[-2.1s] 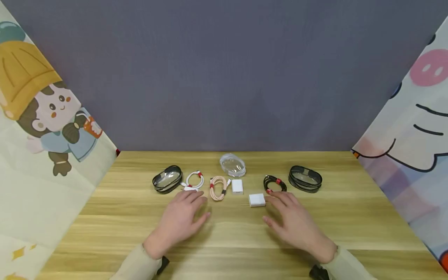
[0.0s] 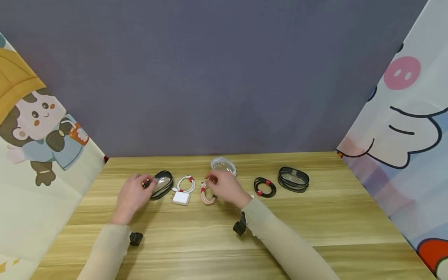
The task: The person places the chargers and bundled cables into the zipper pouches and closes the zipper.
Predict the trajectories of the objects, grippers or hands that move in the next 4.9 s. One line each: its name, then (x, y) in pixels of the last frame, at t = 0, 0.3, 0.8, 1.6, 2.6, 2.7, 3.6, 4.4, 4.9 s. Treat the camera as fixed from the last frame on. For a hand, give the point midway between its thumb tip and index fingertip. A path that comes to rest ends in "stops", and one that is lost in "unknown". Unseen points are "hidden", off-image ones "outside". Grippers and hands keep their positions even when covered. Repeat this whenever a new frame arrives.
coiled white cable with red ties: (186, 184) (186, 184) (186, 184) (186, 185) (195, 185) (195, 185) (191, 180) (176, 189) (172, 188)
left hand: (155, 182) (159, 186) (160, 190) (160, 190) (160, 191) (160, 191) (161, 190) stops
right hand: (207, 181) (198, 181) (191, 180) (191, 184) (202, 185) (202, 184) (198, 177) (184, 187) (180, 187)

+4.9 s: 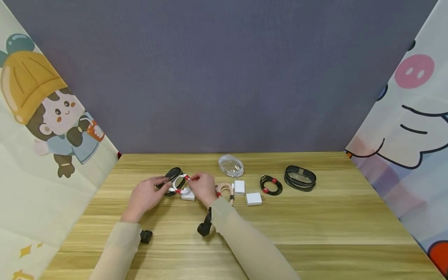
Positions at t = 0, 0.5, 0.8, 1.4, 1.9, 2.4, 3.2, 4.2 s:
right hand: (188, 183) (186, 183) (183, 182) (182, 180) (182, 181) (183, 183) (186, 182) (183, 195)

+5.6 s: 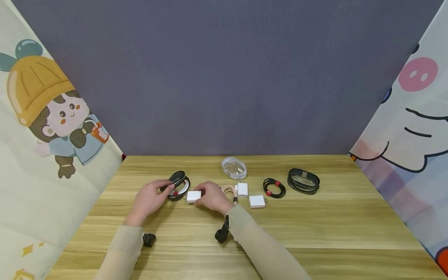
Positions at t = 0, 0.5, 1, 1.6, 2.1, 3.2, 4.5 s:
white charger block: (194, 197) (191, 192) (188, 190) (186, 188) (183, 189) stops
right hand: (194, 200) (192, 195) (189, 191) (188, 188) (187, 186) (192, 182) (192, 181)

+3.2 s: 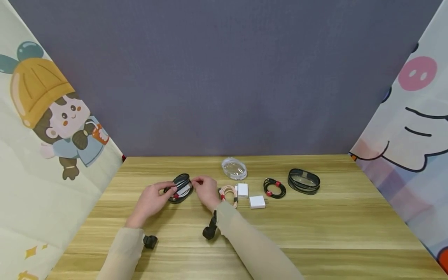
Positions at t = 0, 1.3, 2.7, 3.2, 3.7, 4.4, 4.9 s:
left hand: (176, 187) (178, 199) (184, 197) stops
right hand: (192, 183) (192, 182) (194, 187) (196, 187) (198, 189) (199, 195) (197, 198)

